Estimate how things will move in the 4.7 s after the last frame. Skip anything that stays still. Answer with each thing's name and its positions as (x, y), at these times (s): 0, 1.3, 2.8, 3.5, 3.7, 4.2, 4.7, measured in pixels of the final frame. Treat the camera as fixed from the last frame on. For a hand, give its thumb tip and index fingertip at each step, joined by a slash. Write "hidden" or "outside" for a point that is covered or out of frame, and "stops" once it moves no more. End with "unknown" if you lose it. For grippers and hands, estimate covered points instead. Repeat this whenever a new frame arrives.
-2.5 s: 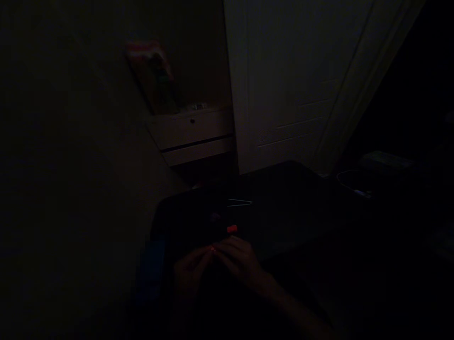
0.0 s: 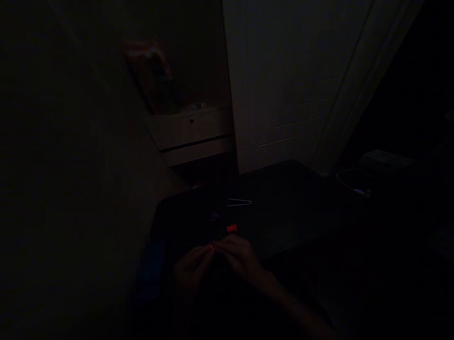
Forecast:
right hand: (218, 252)/(209, 246) (215, 255)/(210, 250) (213, 252)/(210, 251) (216, 253)/(214, 252) (216, 252)/(214, 252) (214, 258)/(206, 255) (213, 254)/(210, 249)

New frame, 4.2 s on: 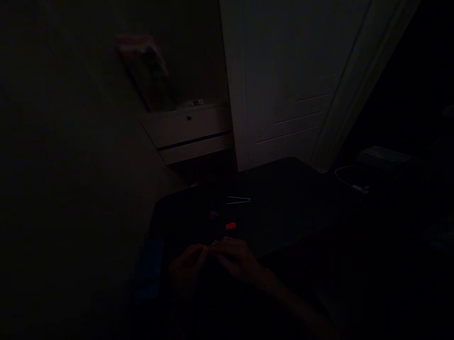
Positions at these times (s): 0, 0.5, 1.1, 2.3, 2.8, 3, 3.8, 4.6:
left hand: (206, 250)/(206, 249) (209, 252)/(211, 248) (206, 254)/(214, 249) (208, 248)/(206, 242) (212, 251)/(214, 250) (212, 250)/(215, 250) (206, 246)/(204, 246) (213, 248)/(215, 249)
right hand: (213, 256)/(205, 253) (212, 252)/(209, 247) (214, 248)/(213, 249) (214, 255)/(206, 249) (213, 255)/(209, 251) (213, 253)/(210, 252) (213, 257)/(204, 249) (216, 250)/(211, 248)

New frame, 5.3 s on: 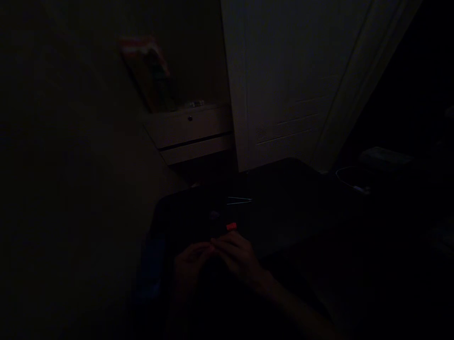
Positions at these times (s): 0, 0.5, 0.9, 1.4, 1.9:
right hand: (217, 252)/(210, 244) (215, 256)/(210, 253) (215, 253)/(215, 256) (215, 253)/(214, 256) (214, 255)/(206, 252)

